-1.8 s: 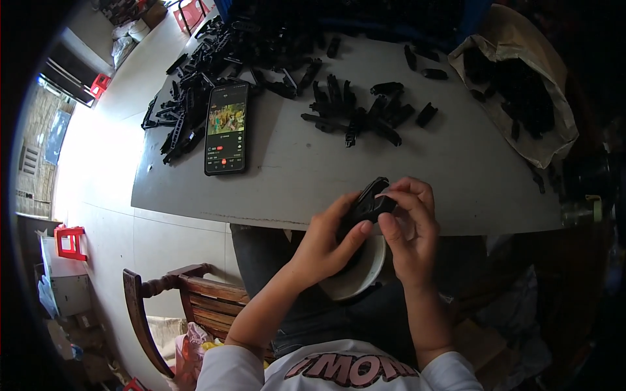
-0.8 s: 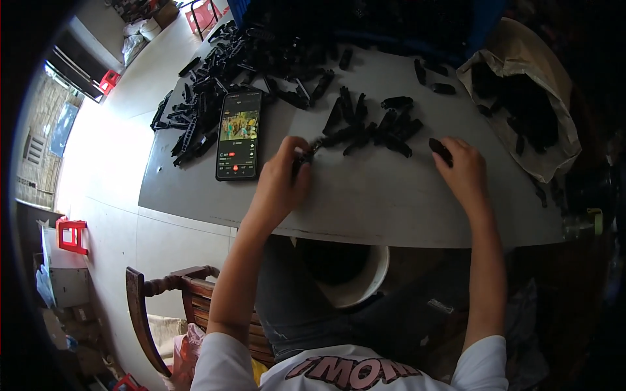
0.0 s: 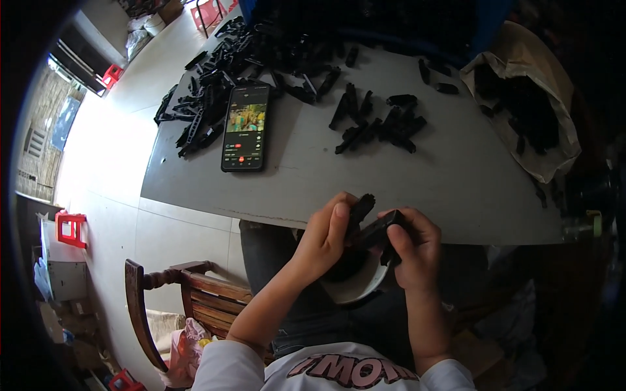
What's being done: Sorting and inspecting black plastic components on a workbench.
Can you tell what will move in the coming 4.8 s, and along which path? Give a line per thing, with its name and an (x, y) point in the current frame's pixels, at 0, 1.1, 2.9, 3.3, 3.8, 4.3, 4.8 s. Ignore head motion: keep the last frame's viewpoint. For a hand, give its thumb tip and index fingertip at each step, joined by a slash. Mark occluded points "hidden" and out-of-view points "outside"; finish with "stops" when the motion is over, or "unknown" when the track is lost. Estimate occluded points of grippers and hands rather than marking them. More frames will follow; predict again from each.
black plastic lever: (351, 138) hidden (374, 248) hidden hidden hidden hidden
short black plastic piece: (415, 127) (415, 125) (401, 244) hidden hidden hidden hidden
left hand: (350, 205)/(359, 211) (367, 145)/(362, 138) (376, 260)/(380, 228) (344, 231)/(348, 210) (342, 203)/(347, 191) stops
right hand: (391, 226)/(384, 214) (427, 141)/(424, 120) (382, 252)/(392, 229) (413, 211)/(412, 200) (472, 111)/(479, 98) (462, 92)/(470, 73) (505, 101)/(512, 93)

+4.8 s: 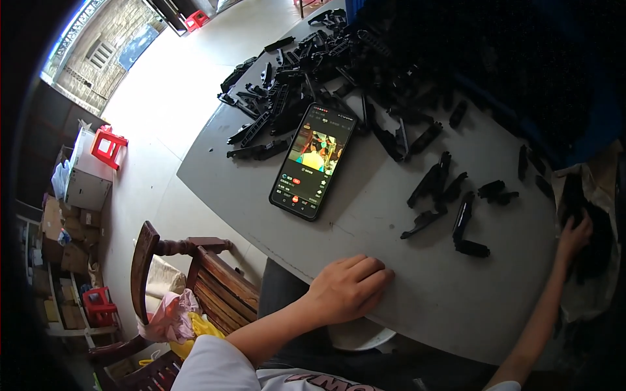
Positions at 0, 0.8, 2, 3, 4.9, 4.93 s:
left hand: (378, 285)/(388, 273) (376, 287)/(389, 275) (375, 287)/(388, 273) (376, 286)/(388, 273) (389, 283)/(402, 266) (393, 283)/(406, 265)

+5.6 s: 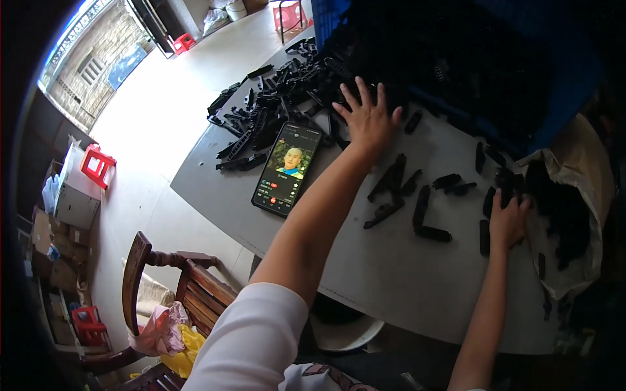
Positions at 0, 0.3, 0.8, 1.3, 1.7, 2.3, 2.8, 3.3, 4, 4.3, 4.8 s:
handful of short black plastic pieces: (509, 184) (489, 162) (466, 160) (460, 159) (451, 182) (451, 207) (443, 213) stops
handful of black plastic levers: (370, 103) (381, 106) (397, 117) (402, 125) (394, 141) (401, 166) (380, 164) stops
black plastic lever: hidden hidden hidden hidden (410, 280) (410, 280) (410, 287) (374, 316) (369, 322) (363, 329) hidden
short black plastic piece: (484, 238) (484, 238) (484, 238) (484, 238) (484, 238) (484, 238) (440, 280) (404, 320) (389, 319) (384, 317) hidden
black plastic lever: hidden hidden hidden hidden hidden (346, 248) (346, 248) (346, 248) (346, 248) (346, 248) (346, 264)
left hand: (398, 108)/(380, 83) (411, 113)/(394, 93) (432, 131)/(418, 115) (434, 155)/(428, 136) (425, 177)/(422, 156) (409, 188)/(415, 164) (392, 301)/(401, 294) (370, 318)/(378, 300) (363, 334)/(368, 315) (358, 339)/(365, 320) (327, 269)/(336, 258)
right hand: (501, 190)/(513, 197) (487, 161)/(505, 157) (464, 152)/(482, 145) (453, 169)/(467, 160) (444, 192)/(460, 182) (445, 214)/(462, 190) (431, 298)/(447, 275) (400, 333)/(412, 312) (372, 329)/(390, 322) (368, 333)/(381, 312) (456, 272)/(465, 256)

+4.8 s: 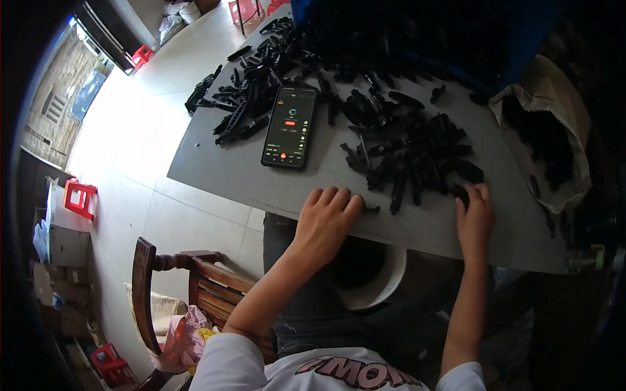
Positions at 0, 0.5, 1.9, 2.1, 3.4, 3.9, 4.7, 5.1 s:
black plastic lever: (364, 206) (392, 236) hidden hidden hidden hidden hidden hidden
short black plastic piece: (460, 194) (410, 261) hidden hidden hidden hidden hidden hidden
black plastic lever: (397, 194) (397, 194) (397, 194) (397, 194) (386, 208) (401, 227) hidden hidden
short black plastic piece: hidden hidden hidden hidden (471, 218) (412, 237) hidden hidden
black plastic lever: (353, 159) (353, 159) (353, 159) (353, 159) (353, 159) (353, 159) (346, 163) (380, 205)
short black plastic piece: hidden hidden hidden hidden (473, 171) (473, 171) (473, 176) (412, 229)
left hand: (348, 214)/(355, 200) (386, 248)/(385, 234) (314, 215)/(323, 195) (268, 152)/(273, 128) (377, 220)/(379, 197) (400, 250)/(398, 225) (345, 178)/(337, 172) (366, 209)/(372, 198)
right hand: (463, 199)/(467, 183) (408, 271)/(411, 248) (386, 269)/(390, 250) (409, 260)/(405, 252) (479, 218)/(482, 206) (408, 241)/(411, 226) (472, 180)/(479, 171) (406, 235)/(410, 215)

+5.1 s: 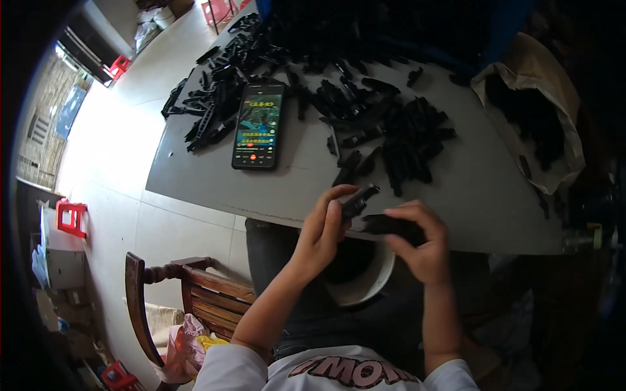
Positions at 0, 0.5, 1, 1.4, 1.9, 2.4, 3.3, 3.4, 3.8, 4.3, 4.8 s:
black plastic lever: (357, 201) (388, 234) hidden hidden hidden hidden hidden hidden hidden hidden hidden
short black plastic piece: (391, 227) (404, 245) hidden hidden hidden hidden hidden hidden hidden hidden hidden
black plastic lever: (346, 170) (346, 170) (355, 169) (329, 173) (383, 224) (357, 259) hidden hidden hidden hidden hidden
short black plastic piece: hidden hidden hidden (442, 169) (413, 238) (377, 258) hidden hidden hidden hidden hidden
black plastic lever: (368, 163) (368, 163) (368, 163) (368, 163) (368, 163) (368, 163) (379, 207) (381, 210) (397, 237) hidden hidden
short black plastic piece: hidden hidden hidden (450, 154) (450, 154) (450, 154) (404, 224) (401, 228) (406, 244) hidden hidden
black plastic lever: hidden hidden hidden (395, 176) (395, 176) (395, 176) (395, 176) (395, 176) (395, 176) (396, 177) (381, 177)
short black plastic piece: hidden hidden hidden hidden hidden hidden (413, 166) (413, 166) (413, 166) (415, 171) (431, 193)
left hand: (343, 207)/(350, 194) (383, 256)/(383, 227) (353, 187)/(345, 164) (332, 185)/(320, 162) (388, 249)/(378, 220) (356, 266)/(352, 249) (372, 223)/(371, 214) (372, 225)/(372, 214) (391, 259)/(390, 231) (376, 182)/(390, 164) (372, 193)/(371, 189)
right hand: (387, 231)/(390, 211) (396, 244)/(406, 222) (429, 181)/(435, 169) (439, 180)/(447, 169) (395, 246)/(400, 229) (368, 262)/(371, 243) (426, 226)/(422, 212) (419, 232)/(417, 217) (405, 244)/(416, 221) (420, 176)/(419, 163) (432, 189)/(437, 174)

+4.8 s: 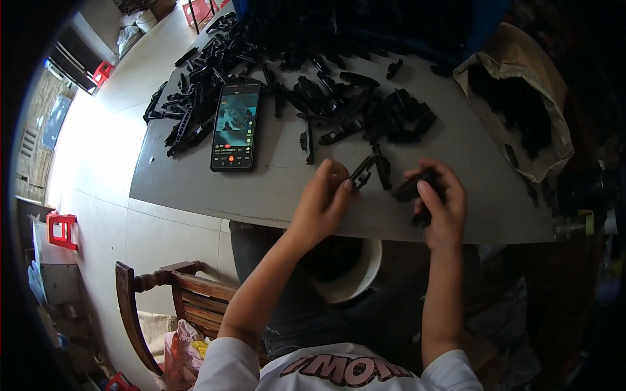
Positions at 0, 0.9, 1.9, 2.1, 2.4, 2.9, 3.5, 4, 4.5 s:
black plastic lever: (382, 169) (383, 171) (329, 200) (362, 214) (365, 230) hidden hidden hidden hidden
short black plastic piece: (424, 215) (431, 173) (388, 218) (388, 229) (391, 238) hidden hidden hidden hidden
black plastic lever: (308, 142) (308, 142) (308, 142) (308, 142) (308, 142) (324, 163) (343, 190) (363, 220) hidden
short black plastic piece: hidden hidden (375, 139) (375, 139) (375, 139) (375, 139) (365, 217) (382, 221) hidden
left hand: (352, 189)/(350, 184) (369, 170)/(385, 153) (336, 200)/(342, 195) (362, 231)/(356, 202) (363, 252)/(365, 221) (297, 164)/(313, 143) (344, 203)/(336, 185) (367, 237)/(368, 208) (339, 144)/(340, 130)
right hand: (414, 181)/(419, 165) (424, 157)/(424, 140) (386, 229)/(387, 206) (380, 237)/(378, 214) (369, 240)/(382, 212) (379, 165)/(375, 147) (364, 223)/(364, 194) (378, 225)/(382, 190) (407, 137)/(409, 123)

